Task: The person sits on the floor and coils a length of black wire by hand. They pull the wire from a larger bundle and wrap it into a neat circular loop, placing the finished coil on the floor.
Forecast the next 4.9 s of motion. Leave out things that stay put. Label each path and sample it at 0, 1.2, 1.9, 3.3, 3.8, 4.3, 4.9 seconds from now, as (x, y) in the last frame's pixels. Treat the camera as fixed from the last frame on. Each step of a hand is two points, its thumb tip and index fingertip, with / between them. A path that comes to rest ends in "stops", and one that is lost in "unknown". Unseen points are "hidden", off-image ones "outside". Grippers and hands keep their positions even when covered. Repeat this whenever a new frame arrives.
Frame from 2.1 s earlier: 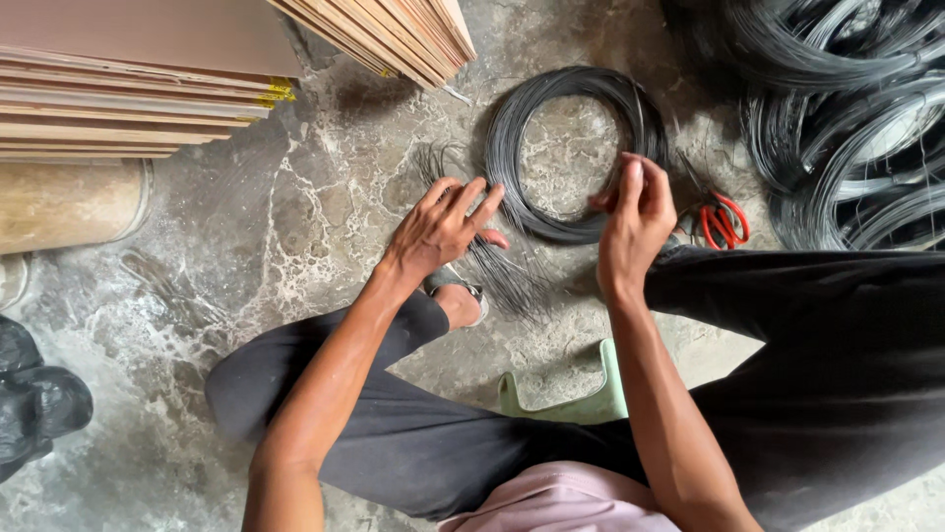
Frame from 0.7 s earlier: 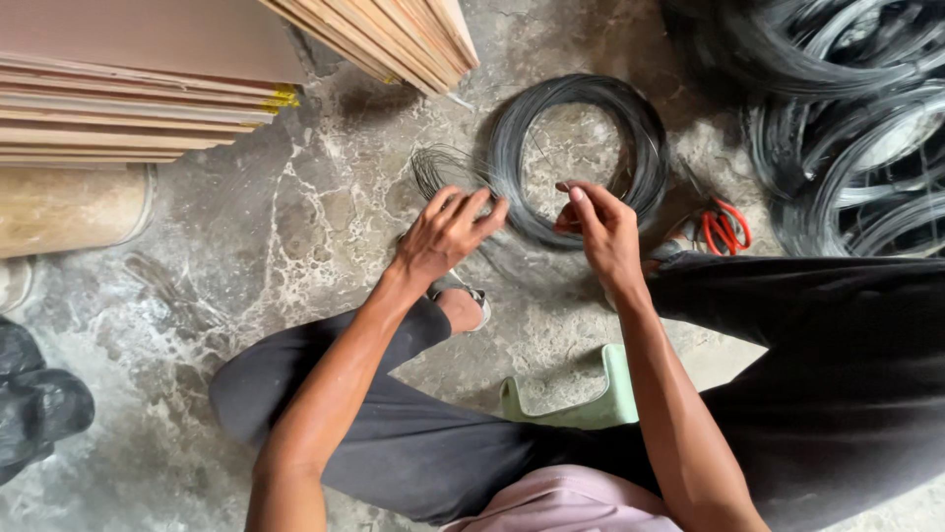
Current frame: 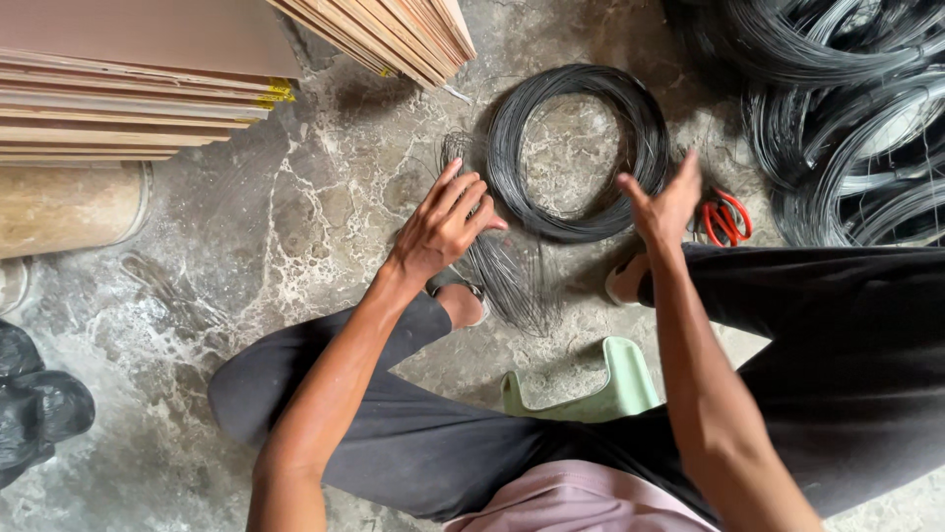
thin loose coil of black wire loops: (490, 236) (491, 224) (474, 218) (477, 217) (479, 231) (490, 222) (487, 221)
left hand: (509, 219)/(489, 198) (506, 221)/(481, 219) (501, 206)/(492, 176) (477, 205)/(481, 187) (490, 216)/(498, 183) (497, 214)/(491, 205) (500, 216)/(481, 213)
right hand: (617, 174)/(692, 150) (612, 163)/(663, 148) (504, 249)/(490, 229) (607, 183)/(597, 169) (519, 241)/(521, 229) (520, 247)/(519, 204) (641, 162)/(630, 150)

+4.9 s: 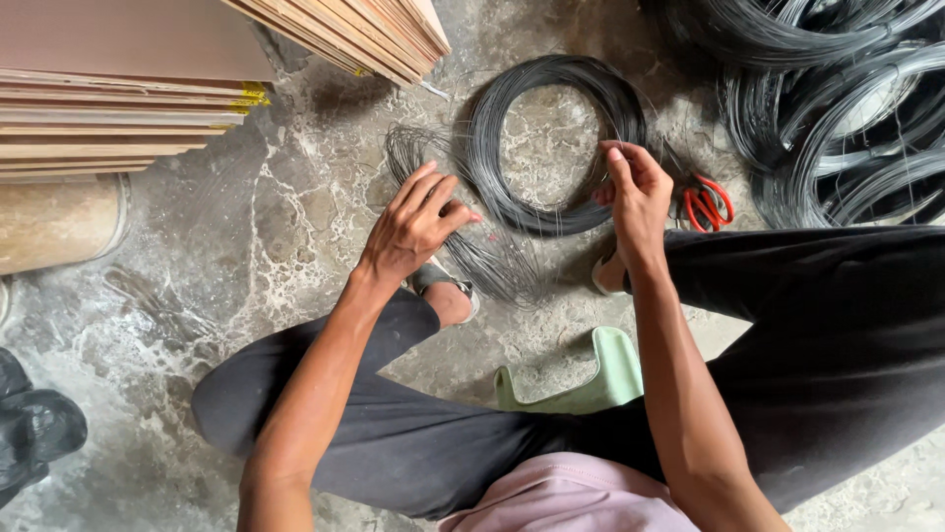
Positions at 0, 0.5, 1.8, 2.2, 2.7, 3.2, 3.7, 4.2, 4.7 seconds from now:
thin loose coil of black wire loops: (461, 217) (454, 224) (450, 224) (448, 236) (431, 228) (436, 230) (424, 229) (401, 236) (420, 241)
left hand: (474, 212)/(455, 209) (455, 199)/(473, 181) (467, 210)/(477, 179) (465, 216)/(478, 201) (445, 189)/(442, 171) (456, 197)/(432, 178) (424, 224)/(399, 208) (387, 227)/(360, 207) (411, 230)/(383, 208)
right hand: (614, 151)/(602, 139) (478, 245)/(465, 212) (470, 256)/(462, 224) (474, 253)/(483, 209) (442, 311)/(453, 314) (464, 297)/(481, 308) (522, 232)/(527, 217) (552, 222)/(541, 253) (609, 206)/(605, 215)

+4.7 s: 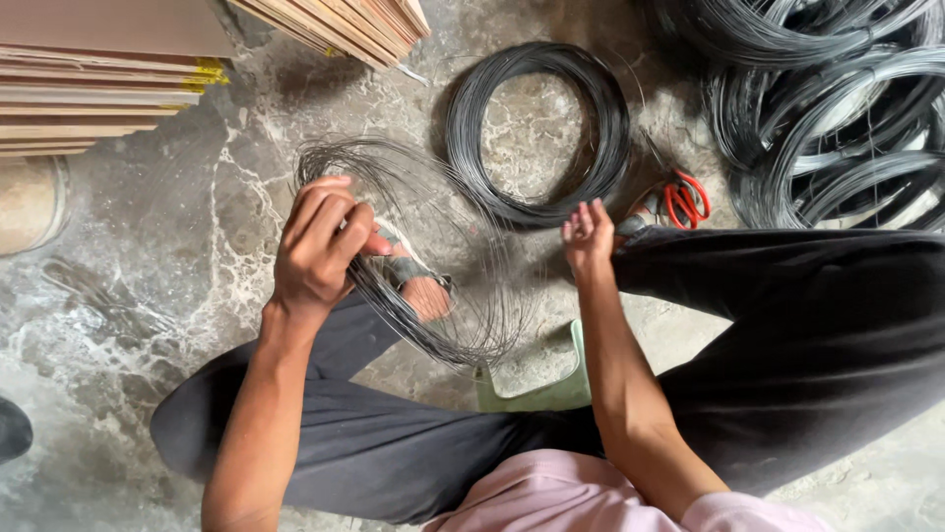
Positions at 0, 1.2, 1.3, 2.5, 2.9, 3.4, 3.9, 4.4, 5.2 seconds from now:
thin loose coil of black wire loops: (413, 251) (430, 231) (434, 234) (443, 239) (433, 235) (434, 242) (438, 233) (439, 236) (441, 219)
left hand: (404, 240)/(371, 214) (462, 225)/(429, 219) (460, 227)/(430, 226) (451, 217)/(412, 223) (445, 222)/(406, 226) (449, 233)/(422, 231) (460, 222)/(431, 221) (466, 241)/(439, 225) (458, 226)/(423, 224)
right hand: (595, 198)/(589, 206) (572, 177)/(653, 154) (576, 179)/(610, 171) (600, 188)/(614, 189) (568, 173)/(568, 162) (517, 223)/(507, 210) (480, 266)/(477, 220) (602, 161)/(602, 153) (565, 187)/(608, 176)

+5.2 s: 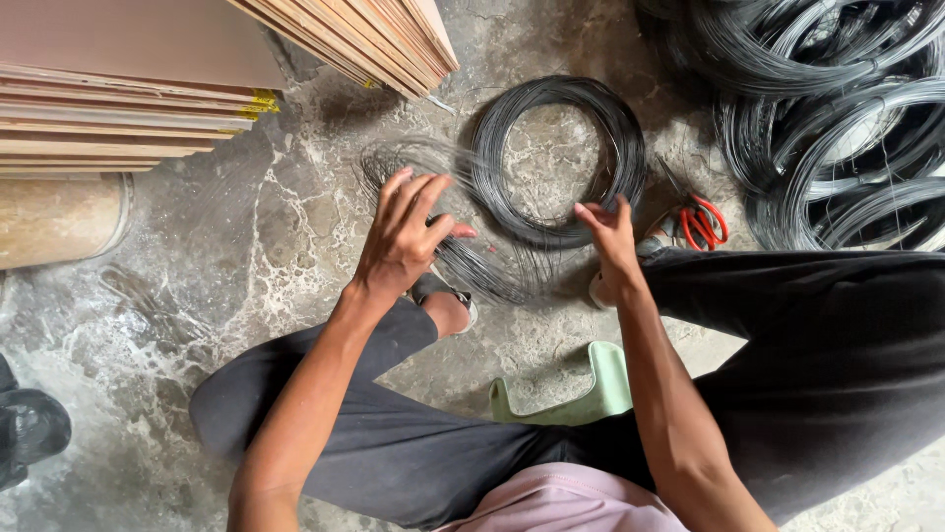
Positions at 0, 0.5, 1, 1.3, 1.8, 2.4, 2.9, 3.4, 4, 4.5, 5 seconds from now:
thin loose coil of black wire loops: (458, 222) (467, 252) (450, 219) (462, 240) (470, 261) (464, 257) (444, 254) (440, 246) (462, 238) (460, 234) (473, 248)
left hand: (473, 228)/(442, 225) (464, 225)/(491, 200) (478, 222)/(445, 219) (473, 234)/(446, 227) (469, 231)/(470, 217) (462, 231)/(460, 229) (445, 248)/(411, 242) (437, 240)/(401, 239) (489, 229)/(492, 199) (476, 235)/(454, 233) (479, 238)/(465, 234)
right hand: (575, 203)/(617, 195) (528, 229)/(519, 222) (562, 199)/(591, 164) (583, 188)/(594, 182) (529, 244)/(524, 236) (485, 291)/(474, 273) (569, 233)/(565, 259) (574, 216)/(577, 217) (492, 250)/(490, 245) (587, 195)/(611, 180) (501, 244)/(494, 236)

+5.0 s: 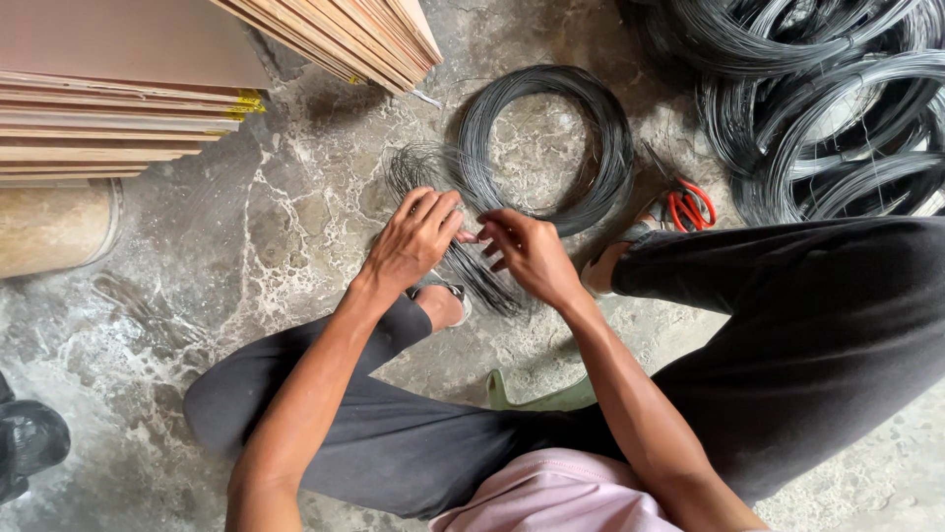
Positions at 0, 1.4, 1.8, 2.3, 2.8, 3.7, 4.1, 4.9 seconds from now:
thin loose coil of black wire loops: (458, 233) (447, 229) (448, 228) (461, 236) (454, 235) (466, 240) (453, 232) (441, 224)
left hand: (463, 224)/(449, 221) (454, 213)/(466, 186) (470, 217)/(435, 213) (467, 223)/(442, 213) (463, 222)/(455, 196) (476, 235)/(440, 228) (466, 233)/(436, 223) (455, 212)/(461, 182)
right hand: (485, 229)/(479, 221) (481, 245)/(465, 220) (581, 164)/(635, 148) (665, 149)/(641, 154) (488, 221)/(475, 199) (557, 209)/(550, 221) (598, 179)/(604, 186) (473, 253)/(474, 251)

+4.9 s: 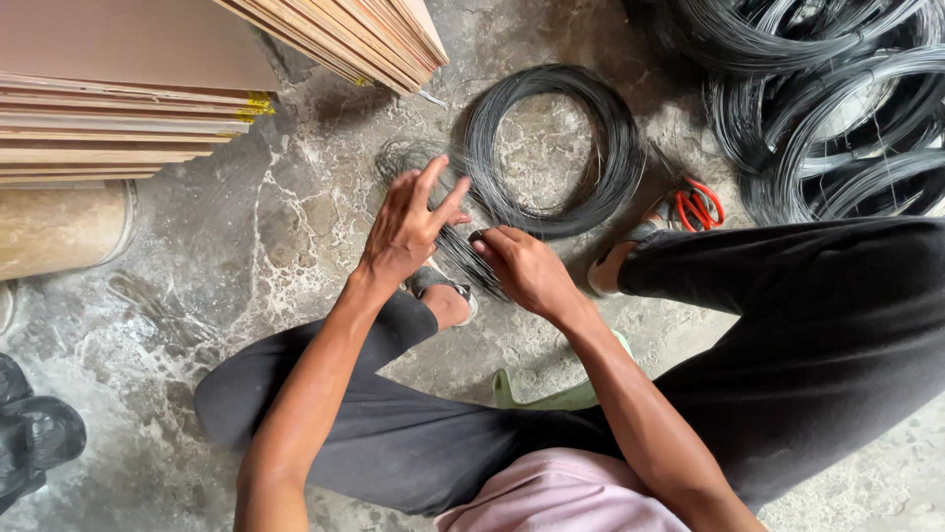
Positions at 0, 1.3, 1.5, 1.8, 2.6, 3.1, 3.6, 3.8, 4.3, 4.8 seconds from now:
thin loose coil of black wire loops: (446, 222) (463, 234) (461, 227) (460, 227) (456, 218) (463, 234) (464, 226) (471, 226) (467, 211) (475, 205)
left hand: (460, 210)/(465, 180) (480, 223)/(458, 218) (482, 226)/(455, 221) (476, 220)/(475, 204) (469, 217)/(454, 221) (480, 226)/(459, 224) (477, 217)/(452, 216) (479, 222)/(454, 223) (481, 217)/(451, 219) (482, 210)/(452, 211)
right hand: (478, 251)/(479, 249) (501, 219)/(521, 199) (589, 199)/(658, 166) (556, 176)/(545, 168) (600, 174)/(637, 173) (500, 212)/(488, 199) (489, 228)/(483, 217) (587, 187)/(658, 152) (610, 198)/(653, 187) (631, 196)/(632, 199)

